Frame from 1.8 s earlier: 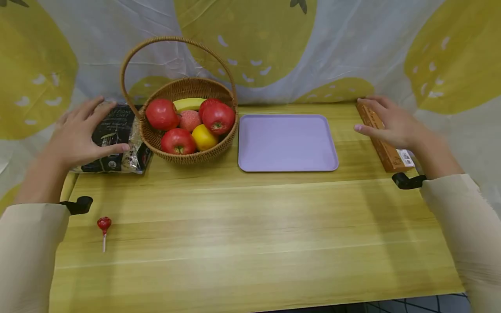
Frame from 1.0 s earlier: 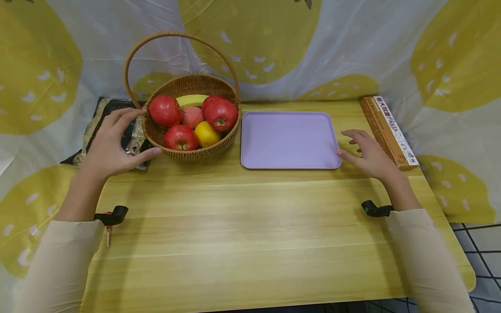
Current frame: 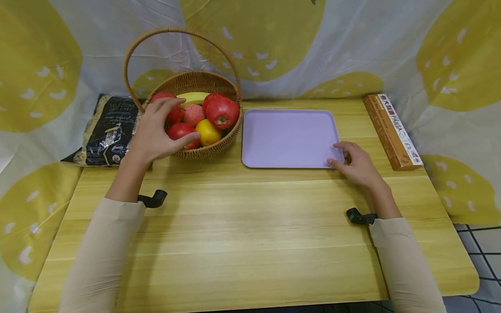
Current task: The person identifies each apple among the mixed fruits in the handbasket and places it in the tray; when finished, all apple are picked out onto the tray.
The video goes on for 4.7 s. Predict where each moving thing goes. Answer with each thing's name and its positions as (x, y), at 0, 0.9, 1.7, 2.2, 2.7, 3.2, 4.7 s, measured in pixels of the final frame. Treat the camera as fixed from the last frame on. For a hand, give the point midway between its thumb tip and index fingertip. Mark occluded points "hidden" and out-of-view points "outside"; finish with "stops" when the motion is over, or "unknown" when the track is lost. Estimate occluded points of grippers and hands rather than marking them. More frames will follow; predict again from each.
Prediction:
red apple: (223, 113) (223, 113) (223, 110) (224, 110) (219, 109) (229, 109) (270, 119)
left hand: (186, 117) (212, 106) (219, 103) (221, 106) (217, 107) (228, 107) (270, 117)

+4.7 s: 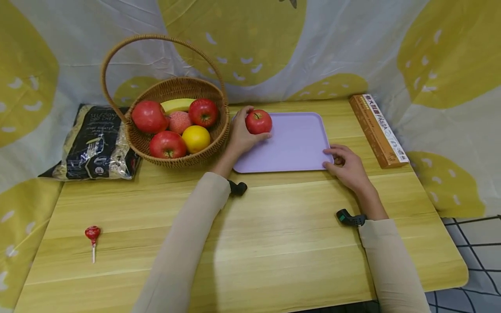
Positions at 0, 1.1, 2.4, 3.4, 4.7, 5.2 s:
left hand: (257, 120) (253, 127) (193, 118) (155, 106) stops

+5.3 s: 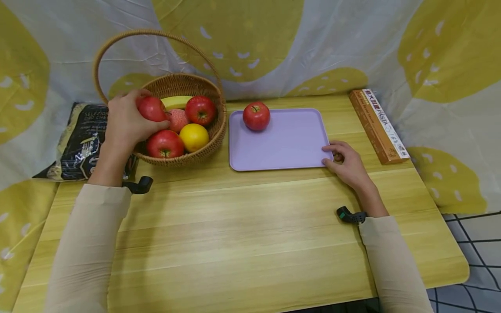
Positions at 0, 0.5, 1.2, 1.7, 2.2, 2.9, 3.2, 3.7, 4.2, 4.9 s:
red apple: (151, 110) (156, 108) (197, 118) (242, 119) (275, 125) (290, 118) stops
left hand: (152, 106) (155, 100) (196, 111) (240, 110) (276, 118) (290, 111) (291, 111) (290, 111) (287, 113) (280, 135)

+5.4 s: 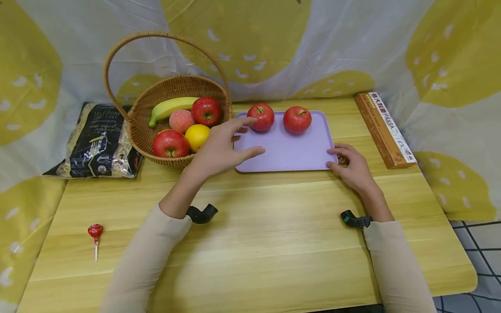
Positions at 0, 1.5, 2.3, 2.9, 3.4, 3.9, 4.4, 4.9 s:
red apple: (171, 145) (171, 145) (171, 145) (174, 142) (174, 141) (174, 138) (174, 131) (189, 127)
left hand: (255, 136) (168, 128) (180, 134) (182, 138) (179, 139) (176, 138) (176, 129) (191, 121)

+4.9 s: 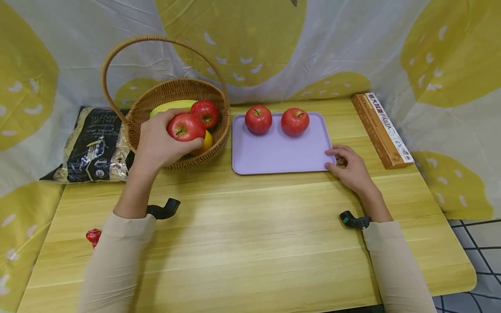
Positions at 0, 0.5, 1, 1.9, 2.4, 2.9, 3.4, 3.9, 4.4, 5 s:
red apple: (186, 130) (219, 127) (254, 137) (261, 144) (260, 146) stops
left hand: (189, 124) (221, 123) (256, 134) (259, 142) (258, 143) (258, 142) (257, 141) (240, 133) (200, 115) (197, 103)

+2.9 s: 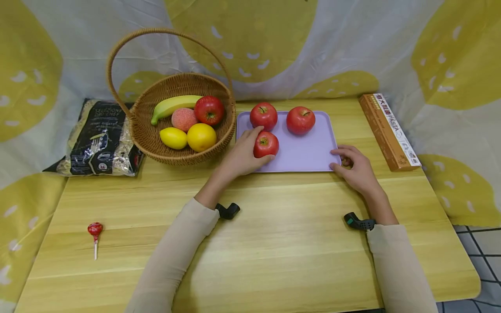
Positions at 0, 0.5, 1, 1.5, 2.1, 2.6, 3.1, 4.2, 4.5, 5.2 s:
left hand: (263, 140) (263, 140) (246, 131) (205, 111) (203, 99) (207, 104) (208, 108) (208, 107) (209, 108) (210, 113)

